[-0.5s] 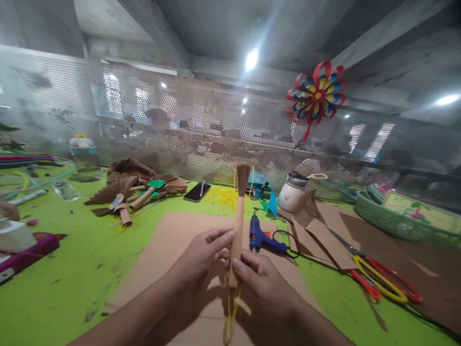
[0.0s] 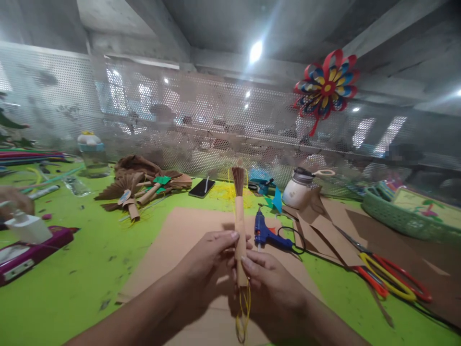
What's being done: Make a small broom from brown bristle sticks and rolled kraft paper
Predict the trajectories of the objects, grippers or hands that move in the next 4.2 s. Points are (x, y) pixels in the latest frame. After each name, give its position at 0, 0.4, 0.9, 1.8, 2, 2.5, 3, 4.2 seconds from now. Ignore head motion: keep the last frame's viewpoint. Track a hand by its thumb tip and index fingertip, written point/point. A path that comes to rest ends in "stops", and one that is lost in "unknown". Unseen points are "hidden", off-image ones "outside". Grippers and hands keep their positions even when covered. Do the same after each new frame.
small kraft paper broom with brown bristles and yellow string: (241, 229) (239, 229) (238, 225) (238, 229) (239, 230) (240, 231) (240, 229) (224, 216)
left hand: (242, 234)/(251, 242) (245, 235)/(250, 242) (247, 240)/(246, 251) (244, 235)/(251, 240) (247, 240)/(249, 242) (251, 250)/(249, 245) (246, 233)/(250, 234) (225, 219)/(234, 217)
right hand: (243, 261)/(231, 267) (243, 260)/(235, 275) (235, 257)/(230, 274) (234, 257)/(227, 273) (236, 256)/(228, 277) (236, 258)/(233, 288) (233, 259)/(230, 270) unknown

